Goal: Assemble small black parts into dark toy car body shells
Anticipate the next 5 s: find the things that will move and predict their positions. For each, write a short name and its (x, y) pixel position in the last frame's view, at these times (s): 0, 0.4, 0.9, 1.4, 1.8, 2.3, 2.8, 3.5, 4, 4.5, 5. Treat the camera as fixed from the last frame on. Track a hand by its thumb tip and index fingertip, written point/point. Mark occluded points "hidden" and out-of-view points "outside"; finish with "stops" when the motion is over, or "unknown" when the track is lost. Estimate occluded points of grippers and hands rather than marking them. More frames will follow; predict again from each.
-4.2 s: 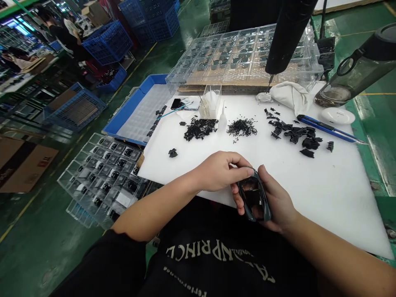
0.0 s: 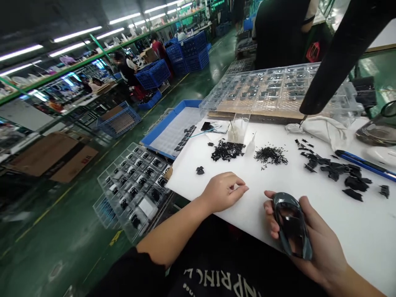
dark toy car body shell: (291, 225) (290, 225) (286, 224) (286, 224) (286, 224) (283, 224) (282, 227) (280, 229) (279, 232) (262, 213) (265, 210)
small black plastic part: hidden hidden hidden hidden (227, 161) (234, 182) hidden hidden hidden hidden hidden
left hand: (244, 186)/(243, 187) (226, 160)/(226, 159) (226, 156)/(226, 158) (226, 157)/(227, 159) (225, 168)/(229, 165) (233, 182)/(231, 181) (270, 212)/(277, 211) (263, 212)/(284, 199) (260, 230)/(278, 189) (257, 221)/(265, 184) (259, 206)/(261, 190)
right hand: (293, 192)/(268, 192) (293, 195)/(267, 193) (291, 195)/(264, 193) (291, 196)/(264, 194) (289, 195)/(262, 193) (289, 195)/(260, 193) (282, 195)/(262, 219) (282, 193)/(255, 208) (289, 193)/(255, 201) (259, 224)/(257, 203) (267, 217)/(261, 203)

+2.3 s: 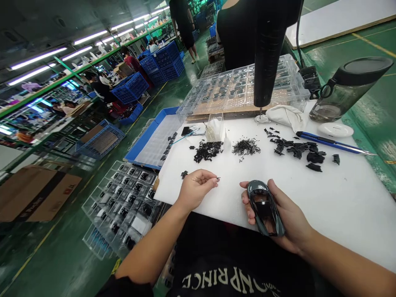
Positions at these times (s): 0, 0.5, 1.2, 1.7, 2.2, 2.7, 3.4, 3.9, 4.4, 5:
dark toy car body shell: (265, 208) (262, 211) (261, 212) (259, 215) (244, 202) (246, 198) (243, 204) (235, 202) (253, 208) (249, 210)
black electric screwdriver: (269, 37) (269, 37) (269, 37) (269, 37) (269, 37) (269, 37) (269, 37) (269, 37) (269, 37) (234, 59)
left hand: (217, 179)/(216, 178) (250, 200)/(255, 196) (244, 201)/(258, 184) (243, 219)/(253, 176) (240, 210)/(242, 174) (238, 196)/(240, 181) (236, 178)/(235, 185) (237, 176)/(234, 184) (239, 67)/(238, 63) (272, 82)/(256, 79)
right hand: (265, 180)/(242, 184) (260, 181)/(245, 208) (259, 180)/(238, 199) (262, 178)/(237, 192) (244, 213)/(238, 194) (248, 205)/(242, 193) (244, 184)/(232, 187) (242, 184)/(230, 182) (259, 192)/(249, 189) (255, 192)/(245, 190)

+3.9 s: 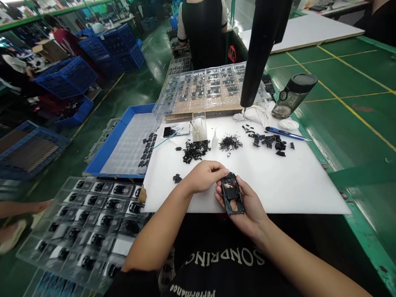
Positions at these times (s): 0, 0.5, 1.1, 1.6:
dark toy car body shell: (231, 194) (244, 195) (242, 197) (241, 196)
black electric screwdriver: (260, 45) (260, 45) (251, 71) (235, 128)
left hand: (231, 171)/(228, 178) (235, 74)/(227, 68) (286, 97)/(260, 89) (252, 146)/(251, 126)
right hand: (233, 176)/(224, 177) (247, 181)/(239, 180) (245, 181)/(236, 181) (245, 179)/(235, 179)

